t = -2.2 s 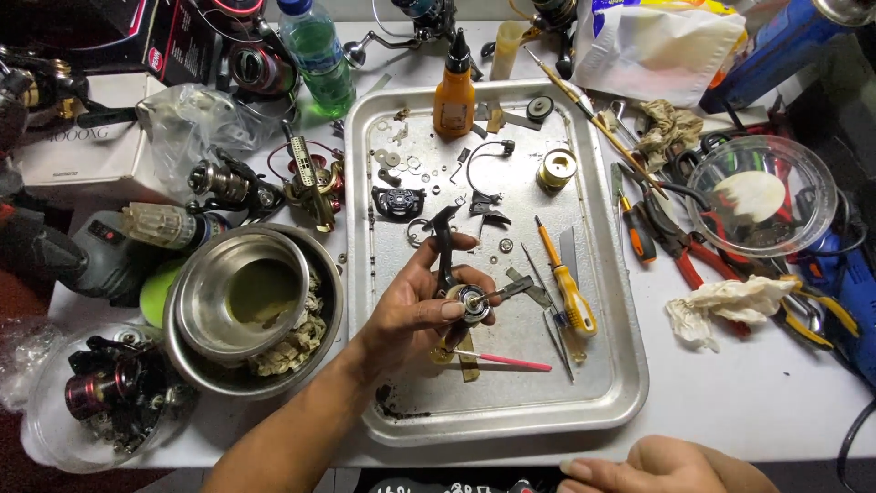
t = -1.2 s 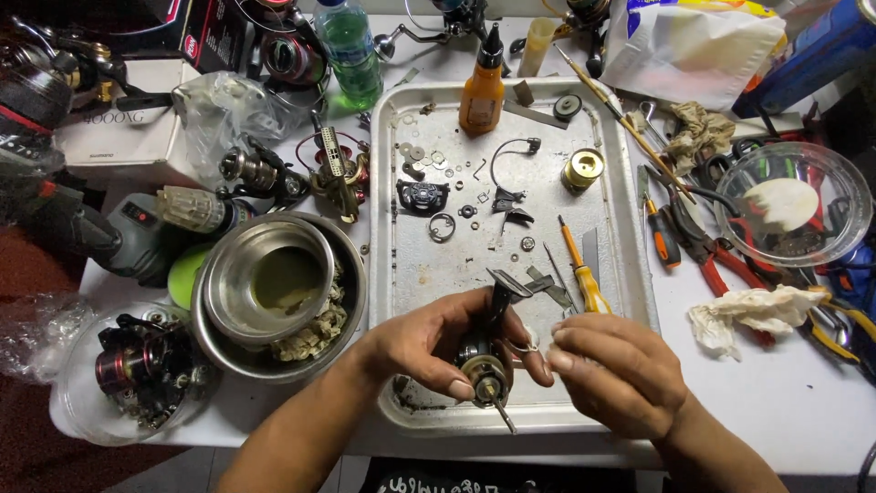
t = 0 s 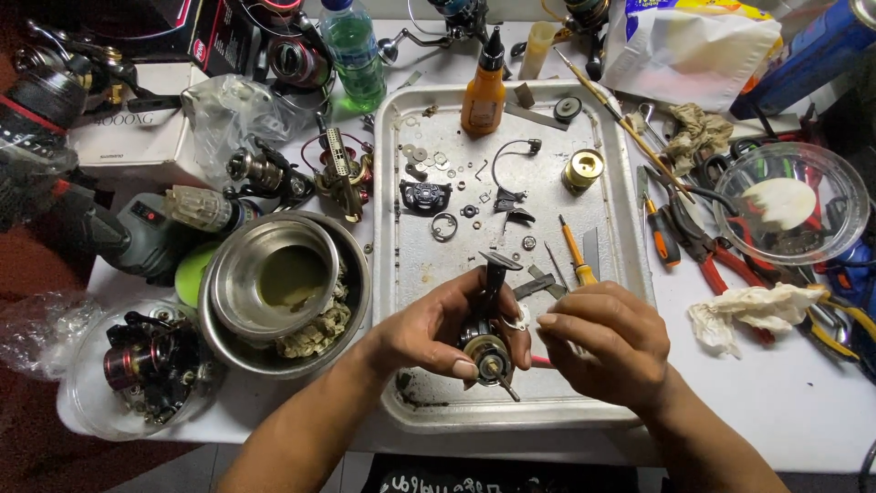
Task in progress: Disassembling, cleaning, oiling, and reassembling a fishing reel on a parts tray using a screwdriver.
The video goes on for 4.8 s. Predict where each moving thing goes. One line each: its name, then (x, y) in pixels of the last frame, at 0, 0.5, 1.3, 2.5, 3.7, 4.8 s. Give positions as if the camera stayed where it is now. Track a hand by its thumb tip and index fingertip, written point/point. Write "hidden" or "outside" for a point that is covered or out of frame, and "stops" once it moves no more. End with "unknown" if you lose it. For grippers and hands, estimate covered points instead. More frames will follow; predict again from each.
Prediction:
black fishing reel body: (485, 340) (487, 346) (489, 347) (496, 306) stops
small metal ring plate: (517, 318) (521, 326) (531, 328) (519, 332) (511, 330) (506, 334)
left hand: (469, 374)/(517, 313) (470, 383)/(517, 323) (469, 383)/(521, 321) (502, 335)/(525, 264) (498, 336)/(524, 267) (497, 346)/(520, 270)
right hand: (546, 326)/(543, 321) (554, 348)/(551, 336) (556, 330)/(552, 322) (533, 330)/(535, 335) (522, 343)/(522, 320) (525, 346)/(532, 310)

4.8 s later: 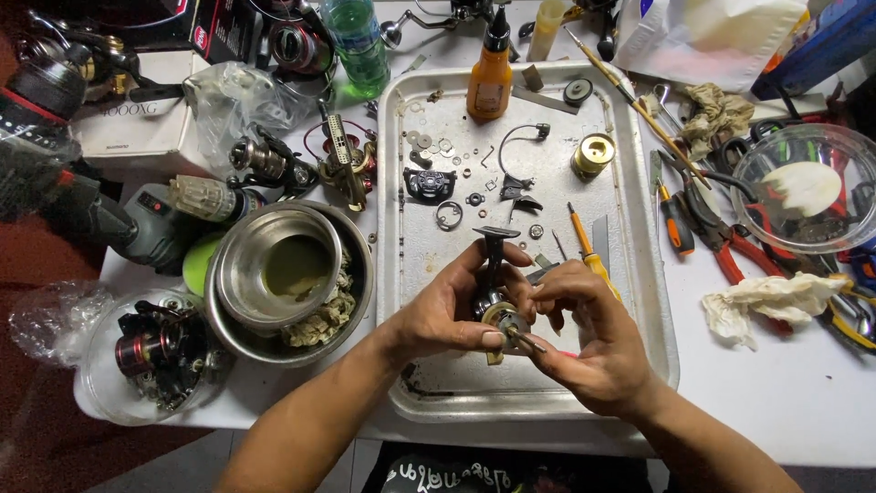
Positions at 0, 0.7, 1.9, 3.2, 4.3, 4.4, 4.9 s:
black fishing reel body: (494, 301) (496, 301) (442, 258) (436, 246) (437, 237) (437, 237) (474, 276)
small metal ring plate: (509, 326) (508, 325) (456, 273) (451, 259) (449, 248) (450, 249) (480, 287)
yellow-handled screwdriver: (591, 257) (591, 257) (591, 257) (587, 265) (576, 245) (578, 246) (618, 255)
crumpled white rag: (766, 301) (766, 301) (762, 309) (771, 284) stops
left hand: (499, 337)/(524, 260) (498, 330)/(524, 261) (446, 282)/(451, 222) (440, 267)/(440, 208) (440, 254)/(443, 201) (442, 256)/(444, 202) (470, 292)/(505, 239)
right hand: (529, 338)/(536, 302) (525, 323)/(522, 292) (714, 318)/(768, 310) (598, 292)/(636, 292) (598, 257)/(594, 238) (602, 256)/(597, 238) (647, 261)/(634, 245)

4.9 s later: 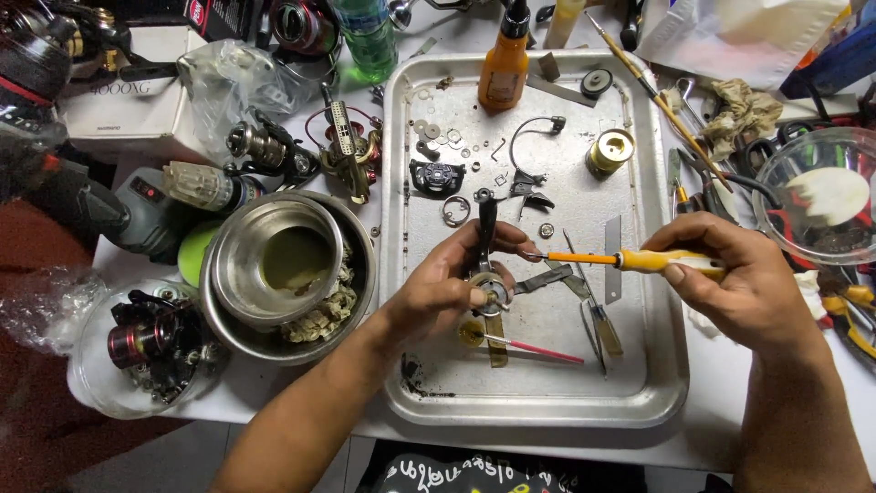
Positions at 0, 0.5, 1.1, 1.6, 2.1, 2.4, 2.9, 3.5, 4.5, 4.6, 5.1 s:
black fishing reel body: (485, 281) (489, 298) (488, 302) (493, 305) (492, 303) (478, 266) (475, 264) (477, 265) stops
small metal ring plate: (490, 293) (492, 315) (490, 320) (497, 323) (496, 323) hidden hidden hidden hidden hidden hidden
yellow-handled screwdriver: (635, 260) (641, 268) (642, 269) (655, 270) (659, 269) (671, 274) (635, 292) (627, 291) (603, 268) (598, 275) (603, 267)
left hand: (480, 298)/(518, 241) (477, 319)/(529, 261) (475, 325)/(525, 271) (483, 326)/(532, 273) (488, 324)/(538, 232) (495, 295)/(498, 234) (498, 284)/(492, 239) (499, 286)/(493, 242) (503, 285)/(496, 243) (503, 287)/(495, 246) (506, 289)/(506, 246)
right hand: (667, 268)/(653, 250) (674, 273)/(657, 257) (677, 274)/(659, 259) (679, 287)/(672, 253) (687, 280)/(678, 252) (705, 288)/(717, 261) (645, 309)/(656, 281) (637, 311)/(647, 283) (690, 263)/(683, 259) (695, 260)/(684, 296) (703, 252)/(682, 261)

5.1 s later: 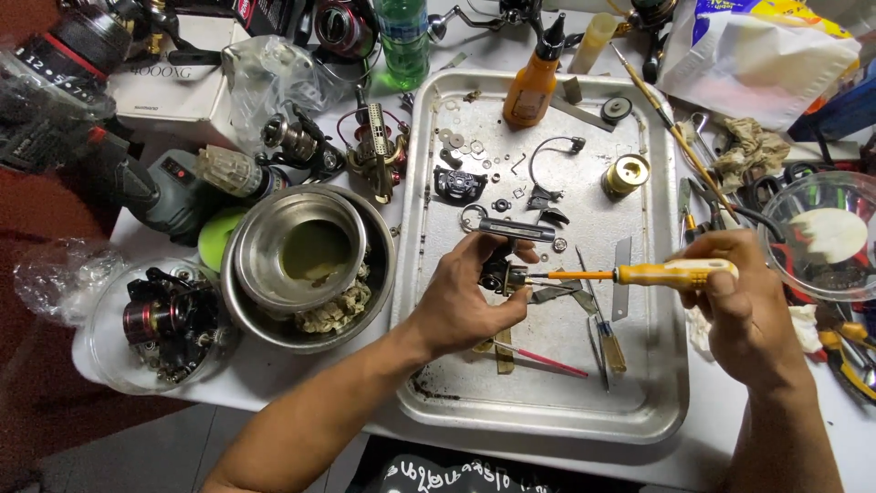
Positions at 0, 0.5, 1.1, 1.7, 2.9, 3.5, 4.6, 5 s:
black fishing reel body: (500, 274) (497, 271) (499, 271) (469, 229) (488, 290) (490, 293) (493, 296) (497, 294)
yellow-handled screwdriver: (631, 274) (628, 274) (626, 278) (599, 247) (632, 250) (639, 256) (626, 278) (633, 279)
left hand: (526, 293)/(529, 252) (526, 285)/(528, 244) (529, 288)/(532, 250) (471, 224)/(465, 195) (519, 263)/(530, 259) (519, 264)/(529, 265) (522, 275)/(515, 286) (534, 290)/(524, 289)
right hand: (717, 272)/(693, 281) (700, 283)/(702, 263) (723, 262)/(698, 317) (651, 258)/(647, 235) (710, 254)/(687, 233) (719, 258)/(699, 236) (661, 295)/(654, 270) (668, 293)/(658, 271)

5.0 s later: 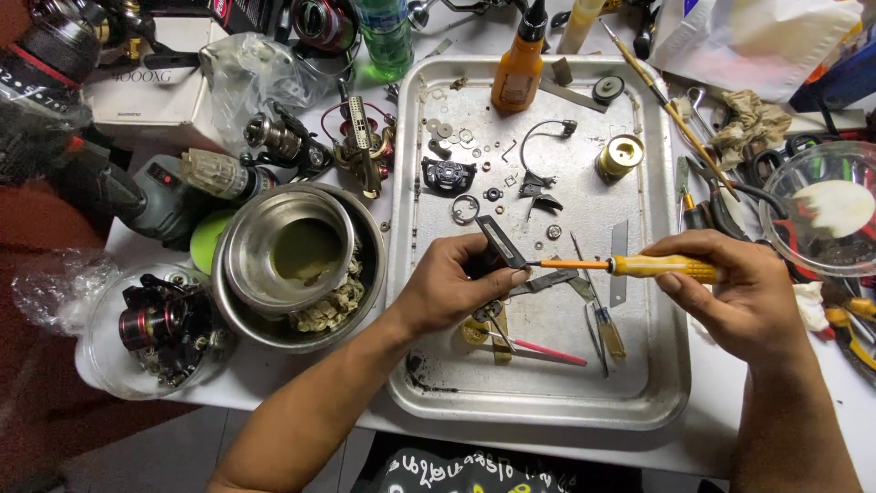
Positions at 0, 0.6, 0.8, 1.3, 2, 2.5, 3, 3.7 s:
black fishing reel body: (486, 288) (467, 256) (474, 252) (477, 258) (469, 250) stops
yellow-handled screwdriver: (627, 266) (643, 272) (622, 281) (611, 276) (611, 276) (606, 279) (602, 265) (602, 268)
left hand: (523, 281)/(514, 281) (480, 224)/(487, 228) (487, 233)/(489, 219) (496, 243)/(496, 219) (504, 250)/(497, 217) (503, 247)/(494, 214) stops
right hand: (662, 278)/(653, 256) (686, 281)/(681, 256) (662, 294)/(662, 268) (649, 291)/(651, 266) (664, 298)/(673, 260) (672, 292)/(687, 294) (673, 273)/(677, 244) (684, 253)/(659, 298)

